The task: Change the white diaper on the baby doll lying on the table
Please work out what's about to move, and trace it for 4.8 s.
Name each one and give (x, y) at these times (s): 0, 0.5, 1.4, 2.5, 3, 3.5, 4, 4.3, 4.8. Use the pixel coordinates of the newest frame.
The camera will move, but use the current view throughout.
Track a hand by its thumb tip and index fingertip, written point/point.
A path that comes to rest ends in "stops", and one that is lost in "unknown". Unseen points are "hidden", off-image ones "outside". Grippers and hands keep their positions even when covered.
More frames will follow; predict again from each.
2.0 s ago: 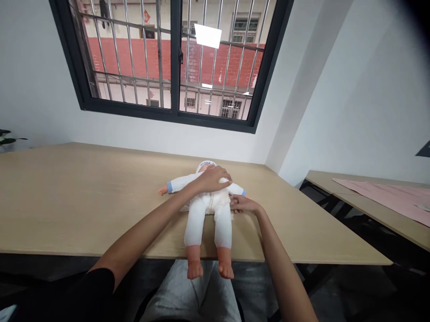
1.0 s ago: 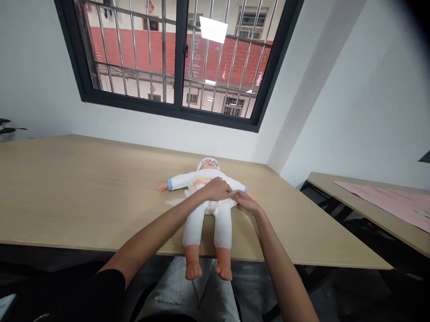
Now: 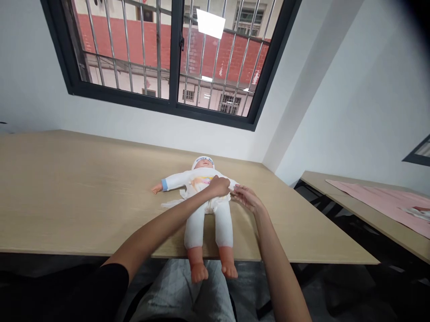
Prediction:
left hand: (229, 189)/(225, 192) (228, 188)/(225, 192) (228, 189)/(227, 190) (235, 189)/(237, 188) (230, 191)/(237, 187) stops
right hand: (233, 189)/(235, 186) (231, 195)/(231, 190) (238, 187)/(238, 182) stops

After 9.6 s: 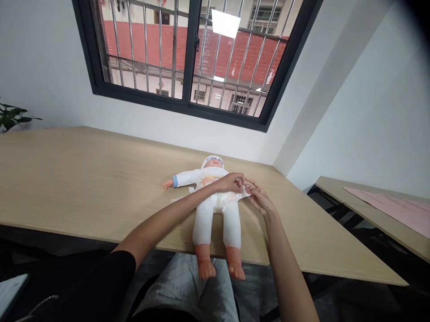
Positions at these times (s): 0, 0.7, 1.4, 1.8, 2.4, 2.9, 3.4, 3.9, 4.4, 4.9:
left hand: (244, 192)/(246, 186) (240, 189)/(244, 185) (240, 186)/(243, 184) (241, 185)/(243, 184) (244, 192)/(246, 187) (242, 191)/(247, 187) (243, 189)/(246, 186) (244, 187)/(245, 185) (241, 183)/(244, 183) (236, 181)/(241, 179)

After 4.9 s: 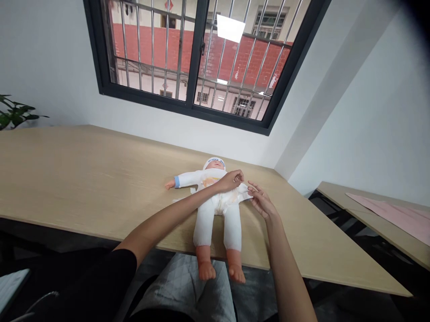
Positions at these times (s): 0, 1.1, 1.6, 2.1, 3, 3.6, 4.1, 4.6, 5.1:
left hand: (238, 184)/(243, 181) (245, 193)/(247, 190) (244, 190)/(245, 187) (243, 186)/(244, 185) (245, 185)/(249, 184) (242, 185)/(248, 183) (248, 201)/(238, 198) (243, 188)/(238, 190) (244, 185)/(238, 190)

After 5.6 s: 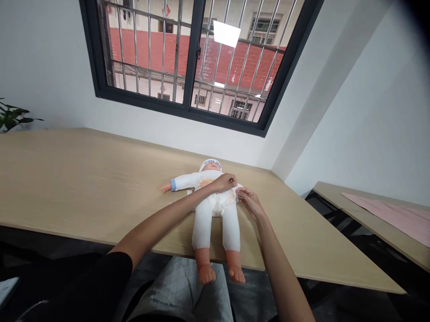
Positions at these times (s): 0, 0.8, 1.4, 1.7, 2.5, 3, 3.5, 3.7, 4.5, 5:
left hand: (235, 185)/(236, 186) (236, 188)/(238, 188) (234, 188)/(237, 189) (235, 186)/(237, 186) (241, 183)/(240, 184) (237, 193)/(233, 195) (243, 212)/(237, 197) (243, 212)/(237, 197) (241, 207)/(242, 199) (242, 208)/(241, 201)
right hand: (238, 192)/(236, 191) (237, 193)/(237, 192) (236, 191)/(237, 190) (236, 192)/(237, 189) (234, 192)/(236, 186) (240, 191)/(240, 186) (243, 190)/(245, 186) (243, 190)/(246, 186) (238, 190)/(239, 185) (236, 190)/(235, 186)

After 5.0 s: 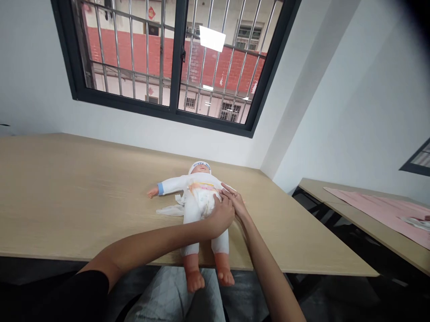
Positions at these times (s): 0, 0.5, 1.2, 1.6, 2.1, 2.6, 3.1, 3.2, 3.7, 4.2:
left hand: (231, 209)/(230, 203) (234, 214)/(231, 202) (234, 198)/(226, 200) (232, 198)/(225, 201) (231, 193)/(225, 196) (186, 193)/(185, 195) (174, 202)/(178, 200) (174, 201)/(176, 199) (182, 189)/(177, 190) (180, 189)/(183, 185)
right hand: (225, 191)/(224, 187) (233, 186)/(228, 186) (246, 183)/(243, 196) (245, 183)/(241, 196) (244, 184)/(242, 197) (236, 187)/(236, 198) (242, 186)/(240, 198) stops

